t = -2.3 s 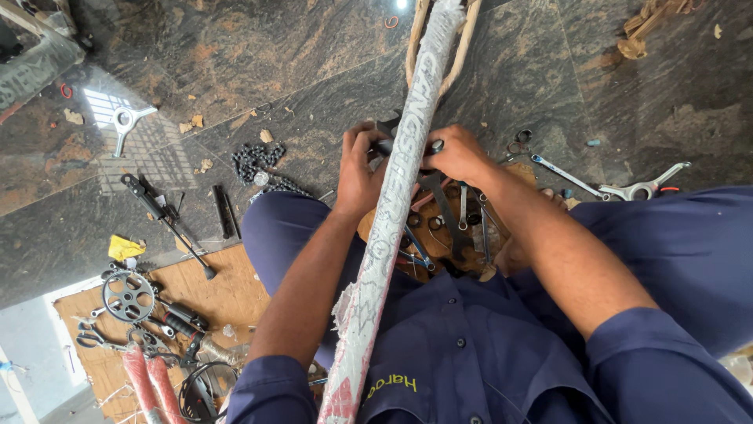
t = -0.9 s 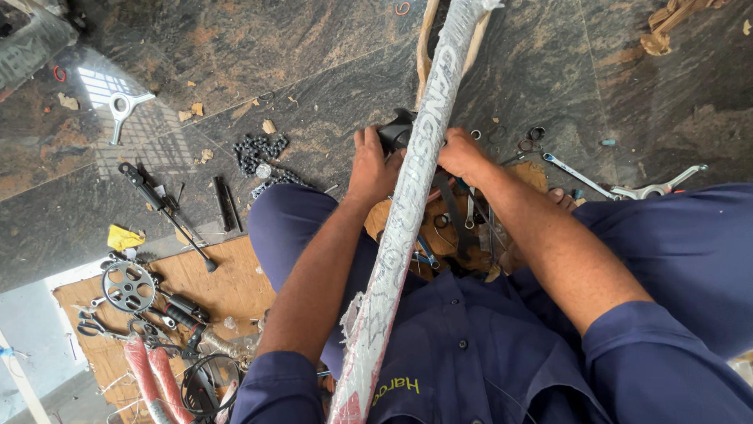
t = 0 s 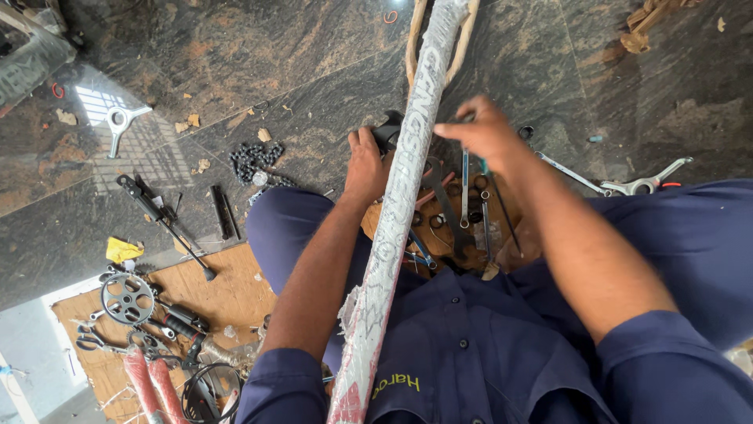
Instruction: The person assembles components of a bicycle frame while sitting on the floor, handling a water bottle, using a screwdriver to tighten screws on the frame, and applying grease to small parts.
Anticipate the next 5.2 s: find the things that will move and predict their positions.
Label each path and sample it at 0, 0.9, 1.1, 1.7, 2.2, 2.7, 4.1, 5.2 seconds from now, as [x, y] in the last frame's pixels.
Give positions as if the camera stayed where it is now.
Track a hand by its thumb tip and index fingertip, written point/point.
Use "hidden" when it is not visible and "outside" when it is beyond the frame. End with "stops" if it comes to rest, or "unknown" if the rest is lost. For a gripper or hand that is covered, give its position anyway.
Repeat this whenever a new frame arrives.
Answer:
plastic-wrapped bicycle frame: [398, 200] [400, 205] [399, 207] [400, 211] [400, 210] [399, 212] [395, 215] [391, 216]
teal-handled screwdriver: [493, 188] [512, 67] [502, 71] [498, 75] [494, 76] [476, 84] [472, 75] [464, 80]
left hand: [395, 152]/[372, 131] [397, 151]/[373, 128] [397, 153]/[373, 128] [397, 156]/[371, 130] [396, 155]/[371, 131] [394, 157]/[370, 135] [389, 160]/[364, 139] [386, 163]/[362, 145]
right hand: [444, 133]/[461, 116] [542, 29]/[567, 1] [527, 35]/[539, 15] [524, 40]/[528, 20] [521, 42]/[523, 20] [495, 55]/[495, 34] [473, 41]/[510, 7] [475, 56]/[483, 32]

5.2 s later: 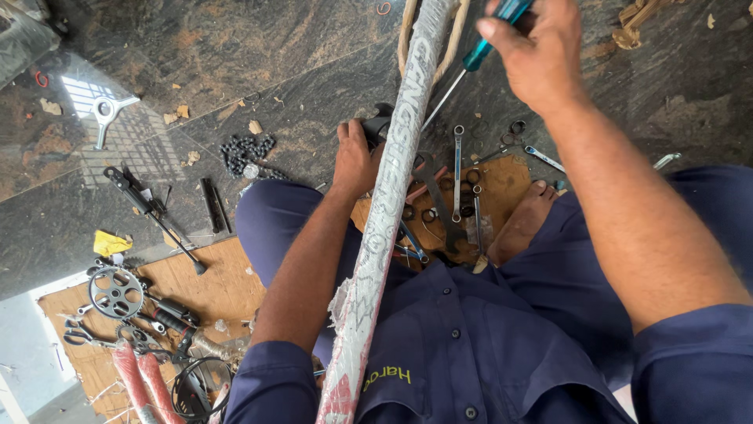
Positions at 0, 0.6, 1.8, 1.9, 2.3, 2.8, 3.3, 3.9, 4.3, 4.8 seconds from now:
plastic-wrapped bicycle frame: [387, 200] [384, 204] [375, 197] [372, 190] [385, 152] [403, 149] [408, 143] [409, 140] [408, 139] [408, 154]
teal-handled screwdriver: [473, 61] [465, 61] outside [567, 64] [554, 117] [568, 112] [562, 115] [553, 139] stops
left hand: [385, 145]/[360, 125] [383, 148]/[358, 129] [376, 147]/[354, 132] [389, 149]/[362, 136] [398, 127]/[378, 113] [398, 118]/[395, 95] [421, 106]/[416, 71] [430, 122]/[427, 86] [425, 128]/[421, 78] [423, 127]/[420, 90]
right hand: [486, 34]/[496, 8] [481, 47]/[484, 23] [551, 3]/[551, 13] [517, 90]/[532, 71] [504, 142]/[498, 133] [507, 141]/[506, 139] [507, 148]/[501, 131] [504, 135]/[507, 128] [461, 130]/[452, 121] [425, 127]/[424, 121]

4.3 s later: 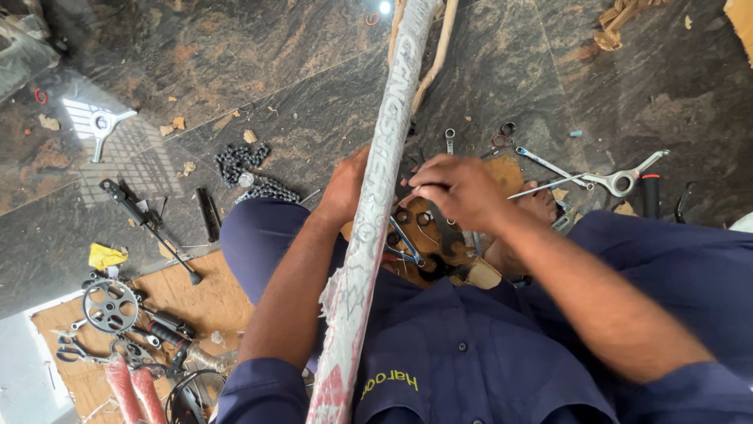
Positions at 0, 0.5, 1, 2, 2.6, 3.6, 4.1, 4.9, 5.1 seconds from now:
plastic-wrapped bicycle frame: [375, 198] [376, 212] [374, 213] [372, 217] [368, 215] [350, 216] [364, 207] stops
teal-handled screwdriver: [522, 193] [522, 193] [522, 193] [522, 193] [522, 193] [477, 101] [450, 107] [447, 106] [443, 105]
left hand: [391, 188]/[383, 142] [389, 187]/[383, 153] [381, 178]/[377, 148] [379, 175]/[375, 146] [388, 197]/[375, 152] [390, 181]/[390, 159] [402, 168]/[407, 150] stops
right hand: [421, 193]/[412, 185] [391, 186]/[389, 180] [398, 207]/[396, 192] [396, 200]/[393, 192] [470, 166]/[468, 142] [494, 98]/[581, 15] [441, 103]/[497, 44] [434, 103]/[494, 41] [441, 89]/[487, 29]

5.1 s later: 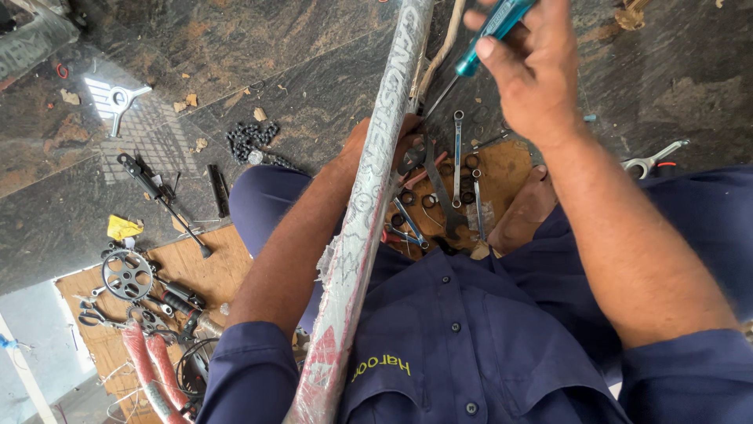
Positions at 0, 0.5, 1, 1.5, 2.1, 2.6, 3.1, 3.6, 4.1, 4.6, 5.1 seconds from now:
teal-handled screwdriver: [468, 66] [471, 69] [472, 68] [471, 64] [472, 68] [471, 65] [473, 60] stops
left hand: [420, 139]/[422, 122] [415, 142]/[416, 127] [417, 139]/[420, 125] [415, 137]/[417, 121] [397, 139]/[400, 109] [381, 148]/[379, 138] [425, 134]/[425, 110] [428, 131]/[426, 118] stops
right hand: [467, 48]/outside [469, 36]/outside [479, 30]/outside [494, 32]/outside [489, 33]/outside [489, 41]/outside [497, 41]/outside [498, 35]/outside [507, 38]/[501, 4] [492, 14]/outside [511, 23]/outside

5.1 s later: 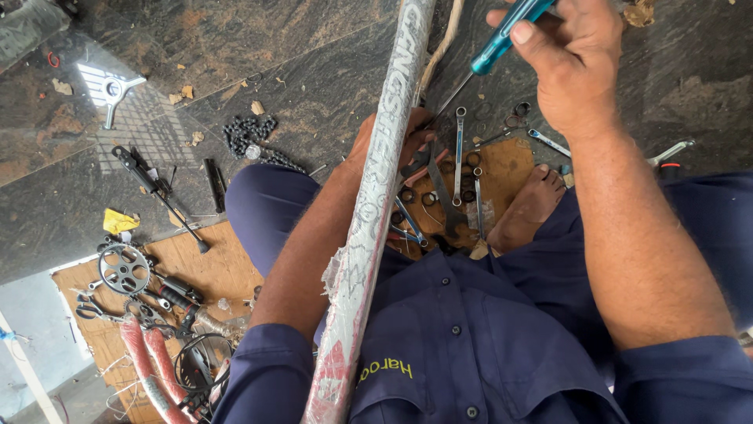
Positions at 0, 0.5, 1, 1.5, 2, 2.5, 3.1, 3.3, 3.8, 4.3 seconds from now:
plastic-wrapped bicycle frame: [378, 185] [378, 185] [380, 187] [384, 179] [354, 158] [294, 43] [299, 38] [293, 49] [322, 60] [314, 73]
teal-handled screwdriver: [482, 64] [487, 61] [486, 58] [503, 51] [465, 51] [424, 44] [442, 82] [439, 103] [435, 136] [443, 145]
left hand: [430, 136]/[429, 122] [432, 134]/[429, 120] [431, 134]/[431, 122] [434, 133]/[436, 120] [363, 188]/[377, 72] [311, 57]/outside [372, 52]/[360, 19] [343, 104]/[304, 100] [349, 82]/[326, 73] [354, 89]/[321, 80]
right hand: [517, 26]/outside [525, 24]/outside [531, 17]/[525, 10] outside [491, 33]/outside [450, 46]/outside [457, 99]/[456, 69] [460, 120]/[446, 97] [466, 153]/[445, 134] [454, 156]/[449, 137]

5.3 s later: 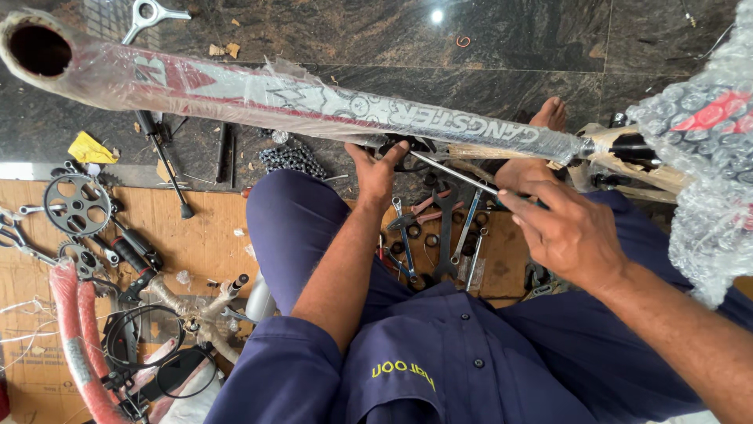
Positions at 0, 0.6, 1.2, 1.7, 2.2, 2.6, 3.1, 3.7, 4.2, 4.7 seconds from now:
plastic-wrapped bicycle frame: [349, 112] [347, 111] [349, 111] [348, 115] [350, 121] [347, 127] [345, 136] [343, 142] stops
teal-handled screwdriver: [500, 194] [491, 212] [491, 212] [483, 213] [495, 210] [486, 220] stops
left hand: [404, 145]/[348, 134] [410, 147]/[347, 141] [412, 148]/[349, 141] [380, 137]/[351, 138] [373, 139]/[354, 137] [368, 144]/[350, 143] [364, 151]/[348, 148] [363, 155]/[344, 152] [360, 157]/[340, 155] [393, 168]/[341, 160]
right hand: [520, 219]/[504, 197] [515, 238]/[491, 212] [505, 226]/[499, 202] [497, 241]/[492, 215] [509, 226]/[504, 212] [500, 231]/[496, 213] [511, 234]/[496, 217] [504, 243]/[501, 213] stops

